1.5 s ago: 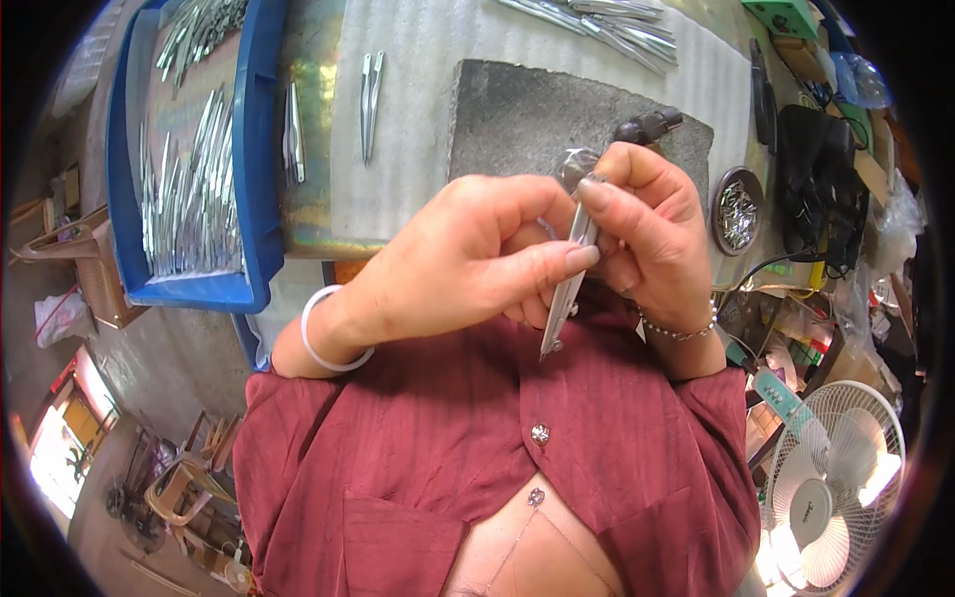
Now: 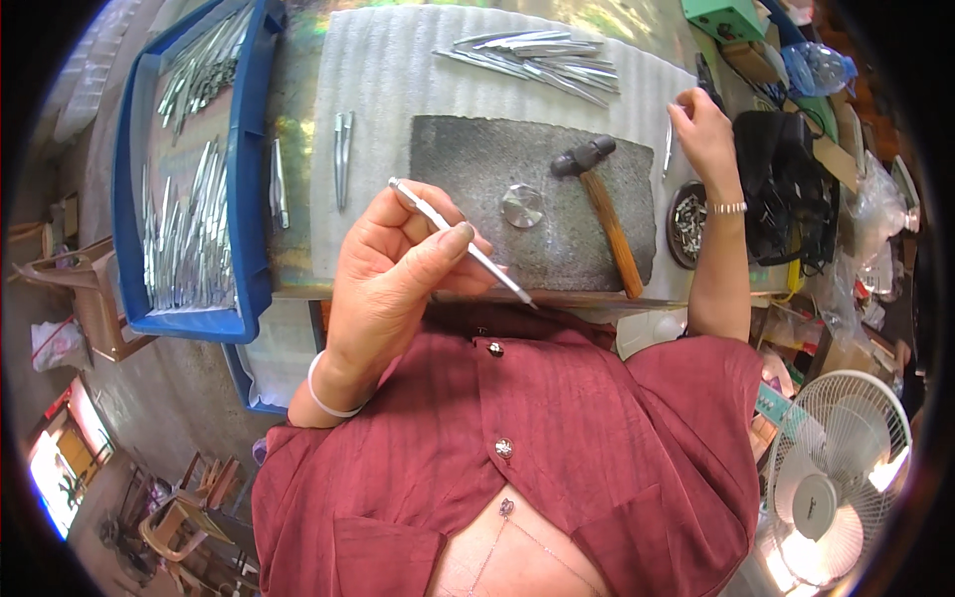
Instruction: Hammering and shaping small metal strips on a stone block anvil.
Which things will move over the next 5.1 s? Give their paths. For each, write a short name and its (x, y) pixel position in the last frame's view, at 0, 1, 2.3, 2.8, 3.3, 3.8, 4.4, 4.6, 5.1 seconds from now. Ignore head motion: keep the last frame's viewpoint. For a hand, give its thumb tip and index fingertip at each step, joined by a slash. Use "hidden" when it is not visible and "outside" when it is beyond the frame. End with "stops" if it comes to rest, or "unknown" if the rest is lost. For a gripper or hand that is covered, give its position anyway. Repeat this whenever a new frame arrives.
silver metal strip (compass leg): (463, 243) (472, 291) (478, 271) (471, 284) (386, 256) (321, 152) stops
left hand: (453, 229)/(453, 213) (464, 316)/(467, 304) (474, 287)/(482, 274) (465, 300)/(473, 286) (353, 261)/(380, 245) (336, 153)/(315, 139) (329, 144)/(310, 120) (406, 78)/(409, 53) (458, 46)/(448, 38)
right hand: (675, 102)/(682, 98) (463, 265)/(461, 266) (465, 229)/(458, 236) (451, 251)/(448, 252) (439, 269)/(432, 242) (478, 361)/(468, 353) (507, 369)/(491, 363) (507, 373)/(495, 369) (641, 288)/(643, 257)

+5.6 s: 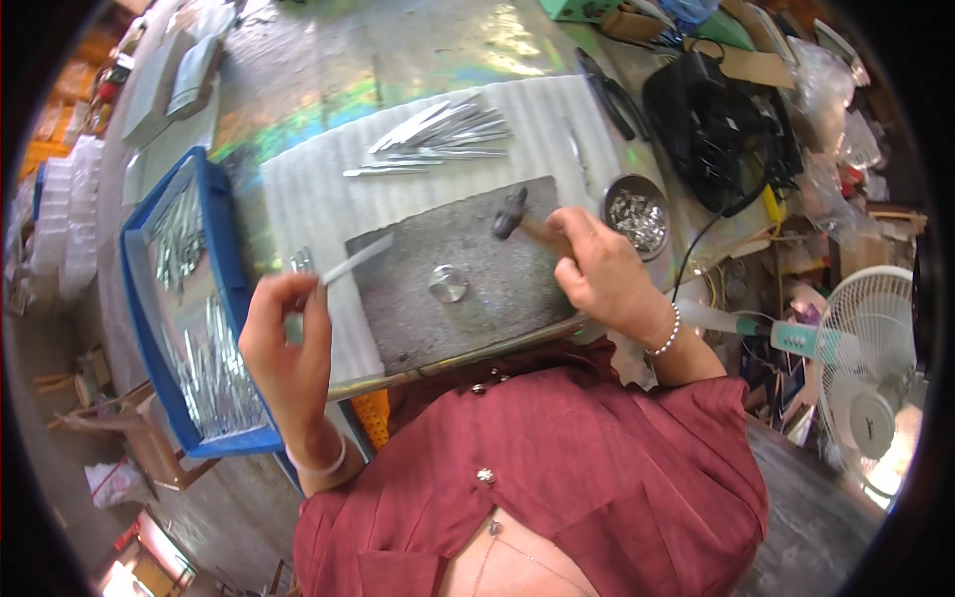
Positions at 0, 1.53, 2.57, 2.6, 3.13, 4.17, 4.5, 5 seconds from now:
ball-peen hammer with wooden handle: (540, 231) (670, 193) (482, 250) (475, 254) (480, 267) (456, 269) (503, 244) (500, 246)
silver metal strip (compass leg): (343, 267) (361, 315) (383, 300) (382, 302) (389, 305) (351, 303) (387, 288) (400, 297)
left hand: (315, 292)/(309, 287) (404, 322)/(401, 315) (392, 312)/(410, 305) (391, 312)/(409, 306) (389, 305)/(410, 304) (379, 306)/(388, 303) (436, 295)/(433, 288) (440, 293)/(439, 291)
right hand: (570, 258)/(564, 231) (652, 217)/(658, 215) (459, 305)/(464, 301) (451, 310)/(456, 304) (441, 314)/(447, 310) (466, 301)/(453, 260) (500, 283)/(494, 256) (499, 282)/(489, 252)

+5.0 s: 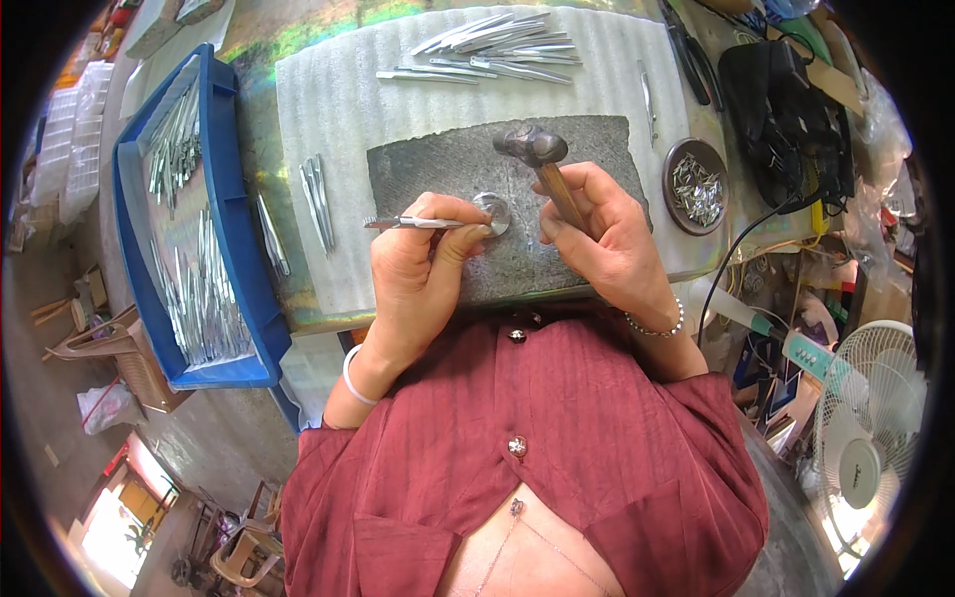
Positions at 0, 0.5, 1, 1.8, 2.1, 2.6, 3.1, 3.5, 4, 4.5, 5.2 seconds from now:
ball-peen hammer with wooden handle: (554, 182) (551, 186) (560, 185) (522, 289) (553, 340) (535, 351) hidden (621, 266) (554, 178) (543, 175) (543, 175)
silver metal strip (compass leg): (428, 224) (462, 242) (497, 261) (516, 249) (513, 245) (512, 240) (517, 244) (449, 214) (373, 200) (392, 230) (460, 245)
silver compass leg with thumbscrew: (646, 99) (646, 99) (646, 99) (646, 99) (646, 99) (646, 99) (646, 99) (646, 99) (646, 99) (612, 147) (514, 279)
right hand: (549, 223)/(543, 186) (547, 229)/(539, 192) (546, 237)/(536, 199) (594, 299)/(595, 218) (629, 344)/(623, 277) (633, 343)/(625, 274) (744, 585)/(773, 539) (658, 295)/(656, 222) (596, 215)/(584, 160) (643, 85)/(652, 61) (508, 276)/(503, 251)

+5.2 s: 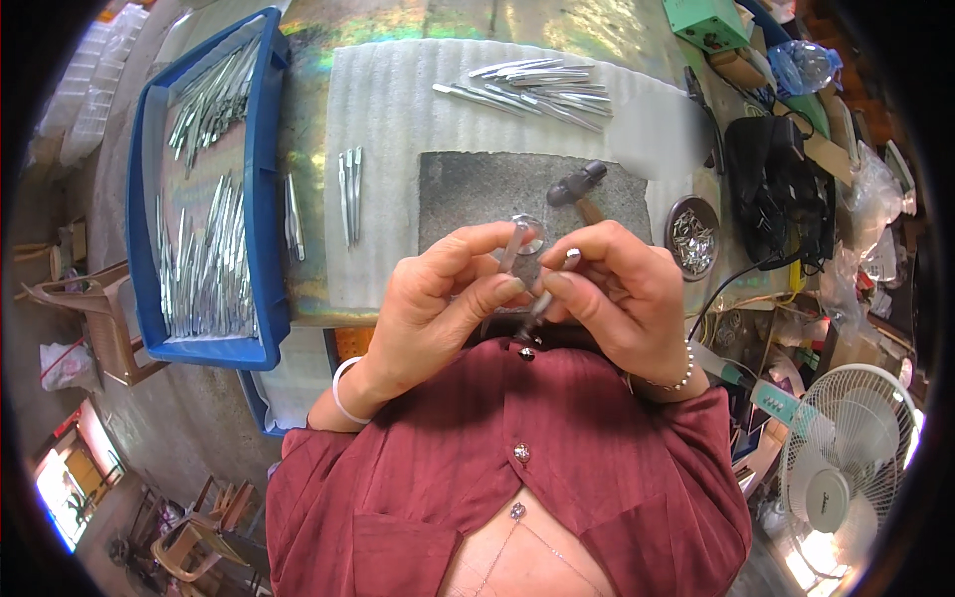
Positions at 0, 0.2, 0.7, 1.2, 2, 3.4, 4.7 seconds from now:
silver metal strip (compass leg): (510, 254) (495, 262) (507, 270) (506, 306) (553, 329) (511, 282) (453, 303)
silver compass leg with thumbscrew: (549, 293) (518, 274) (513, 269) (506, 306) (556, 333) (507, 280) (445, 305)
left hand: (513, 280)/(526, 252) (491, 283)/(497, 262) (504, 301)/(499, 288) (523, 285)/(512, 283) (582, 304)/(555, 307) (524, 247)/(521, 257) (442, 269)/(450, 281)
right hand: (553, 285)/(550, 264) (519, 271)/(512, 256) (507, 284)/(514, 262) (524, 223)/(536, 245) (588, 242)/(589, 269) (552, 191)/(554, 221) (464, 221)/(469, 243)

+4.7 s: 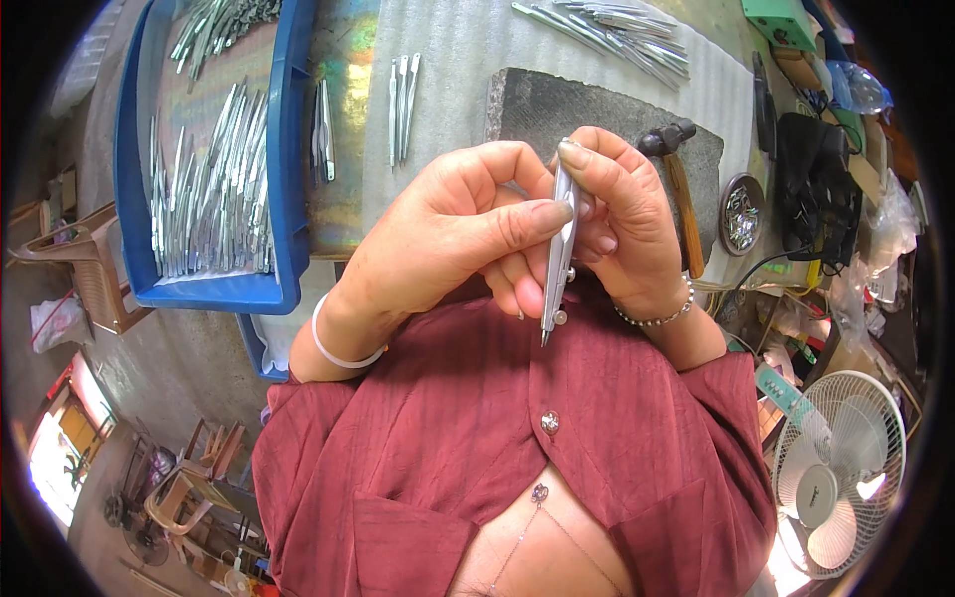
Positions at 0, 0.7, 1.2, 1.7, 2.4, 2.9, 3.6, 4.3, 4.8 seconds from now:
ball-peen hammer with wooden handle: (679, 185) (679, 185) (679, 185) (679, 185) (679, 185) (679, 185) (704, 178) (711, 184) (713, 234)
silver metal strip (compass leg): (555, 243) (538, 248) (550, 242) (554, 238) (613, 240) (535, 162) (557, 146) (565, 162) (597, 188)
silver compass leg with thumbscrew: (567, 246) (548, 248) (561, 242) (564, 238) (609, 240) (726, 127) (722, 108) stops
left hand: (555, 201)/(552, 216) (536, 212)/(533, 215) (547, 201)/(541, 210) (549, 197)/(552, 204) (623, 208)/(607, 203) (548, 187)/(549, 159) (596, 184)/(599, 169) (593, 180)/(600, 172) (587, 224)/(611, 204)
right hand: (579, 149)/(579, 176) (551, 152)/(558, 177) (562, 142)/(563, 167) (564, 140)/(564, 165) (640, 141)/(632, 165) (740, 85)/(737, 92) (678, 225)/(691, 173) (681, 218)/(701, 174) (661, 267)/(688, 209)

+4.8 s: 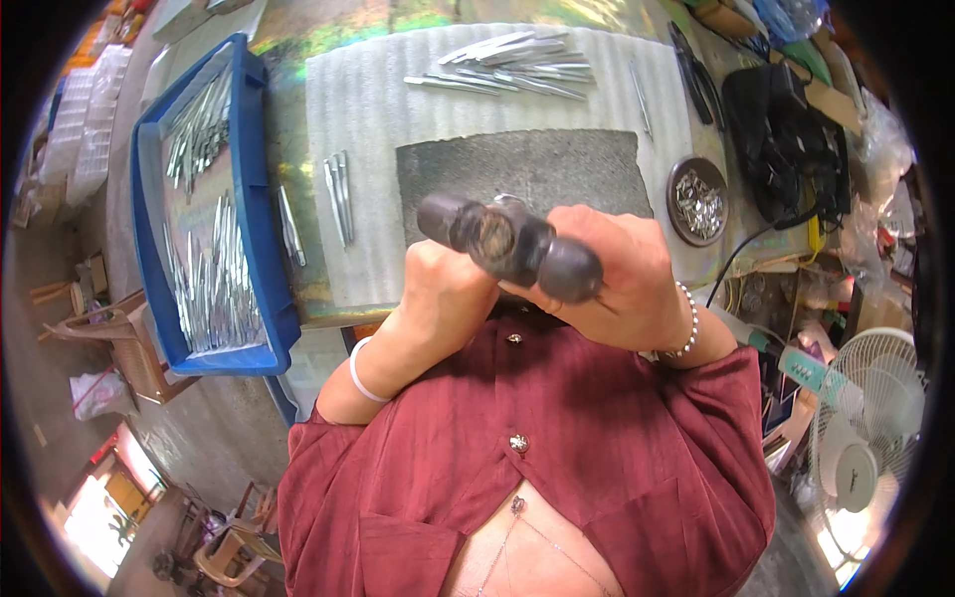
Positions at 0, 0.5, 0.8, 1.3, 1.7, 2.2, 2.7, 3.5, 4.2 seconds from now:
ball-peen hammer with wooden handle: (515, 254) (556, 284) (543, 286) (561, 275) (594, 178) (575, 176) stops
silver metal strip (compass leg): (491, 230) (525, 245) (523, 240) (522, 238) (376, 183) (404, 204) (413, 237) (483, 245) (494, 285)
silver compass leg with thumbscrew: (640, 99) (640, 99) (640, 99) (640, 99) (640, 99) (640, 99) (688, 125) (487, 243) (488, 289)
left hand: (507, 261)/(519, 238) (500, 240)/(516, 225) (509, 243)/(517, 227) (502, 244)/(516, 232) (423, 198)/(443, 200) (419, 208)/(430, 181) (427, 235)/(449, 206) (472, 274)/(472, 258) (508, 237)/(498, 249)
right hand: (522, 292)/(522, 232) (629, 331)/(624, 261) (620, 326)/(611, 256) (649, 337)/(639, 280) (625, 224)/(620, 170) (647, 105)/(656, 85) (677, 92)/(674, 82) (469, 261)/(482, 242) (502, 192)/(517, 214)

